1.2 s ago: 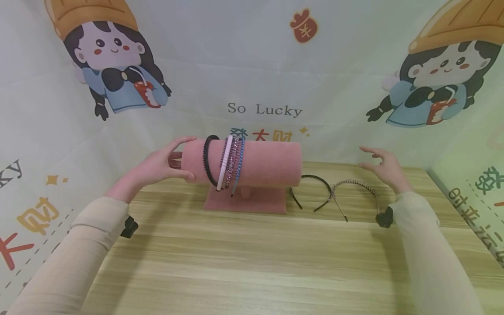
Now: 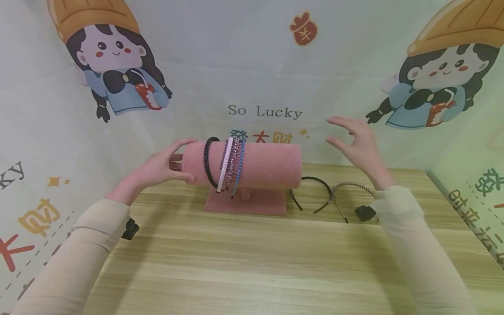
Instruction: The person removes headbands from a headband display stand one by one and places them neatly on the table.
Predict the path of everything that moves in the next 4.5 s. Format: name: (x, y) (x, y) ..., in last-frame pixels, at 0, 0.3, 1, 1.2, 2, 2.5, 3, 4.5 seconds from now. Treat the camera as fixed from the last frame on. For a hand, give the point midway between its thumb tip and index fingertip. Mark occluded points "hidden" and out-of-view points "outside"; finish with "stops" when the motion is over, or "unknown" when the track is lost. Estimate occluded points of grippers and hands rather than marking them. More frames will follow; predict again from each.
blue beaded headband: (241, 162) (241, 162) (241, 162) (241, 162) (241, 162) (242, 155) (249, 157) (259, 157)
right hand: (316, 131) (303, 129) (260, 132) (250, 134) (235, 141) (235, 149) (240, 152) (247, 151)

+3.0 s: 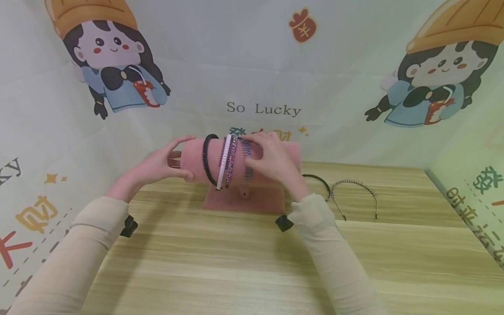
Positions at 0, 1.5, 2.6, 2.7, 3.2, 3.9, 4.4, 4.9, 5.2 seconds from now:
blue beaded headband: (248, 155) (258, 155) (265, 152) (266, 152) (273, 151) (282, 150) (285, 150) (290, 147) (291, 147)
right hand: (239, 149) (246, 149) (252, 147) (253, 148) (260, 148) (268, 144) (271, 144) (275, 141) (275, 141)

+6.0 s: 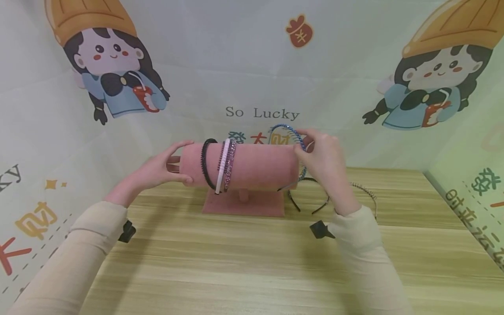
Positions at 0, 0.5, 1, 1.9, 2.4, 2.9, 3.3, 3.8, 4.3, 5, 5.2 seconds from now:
blue beaded headband: (301, 143) (310, 137) (314, 130) (327, 111) (335, 116) (358, 127) (374, 134) (391, 142) (400, 145) (408, 156) (409, 158)
right hand: (286, 140) (294, 135) (299, 130) (318, 119) (332, 125) (356, 133) (368, 137) (383, 145) (389, 147) (393, 156) (393, 158)

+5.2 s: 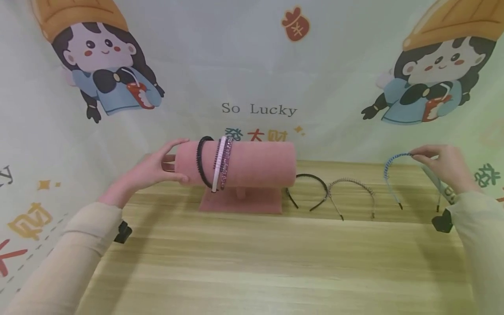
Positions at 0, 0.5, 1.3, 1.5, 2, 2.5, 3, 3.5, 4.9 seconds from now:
blue beaded headband: (409, 155) (411, 166) (402, 177) (397, 179) (391, 184) (387, 183) (386, 182) (394, 190) (394, 190)
right hand: (392, 155) (392, 163) (389, 175) (390, 177) (390, 182) (387, 183) (382, 181) (385, 169) (303, 123)

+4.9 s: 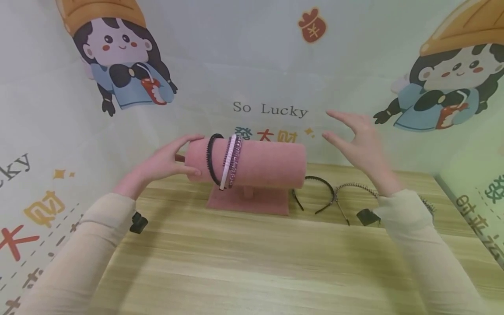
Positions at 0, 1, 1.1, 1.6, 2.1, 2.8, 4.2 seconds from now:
black headband with purple beads: (235, 159) (235, 159) (235, 159) (235, 159) (235, 159) (237, 154) (250, 155)
right hand: (314, 125) (242, 130) (240, 133) (236, 141) (233, 144) (229, 146) (239, 153)

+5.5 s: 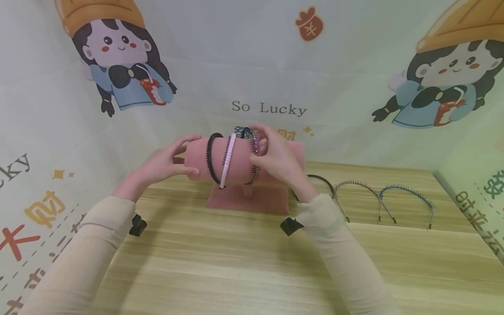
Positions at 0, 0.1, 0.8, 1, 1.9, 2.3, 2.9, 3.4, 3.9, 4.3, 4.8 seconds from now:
black headband with purple beads: (256, 149) (256, 148) (263, 148) (268, 149) (281, 150) (285, 149) (300, 146) (313, 139) (327, 138) (331, 140) (330, 143)
right hand: (245, 143) (246, 143) (253, 145) (256, 146) (271, 149) (275, 150) (288, 148) (301, 144) (315, 147) (322, 149) (324, 151)

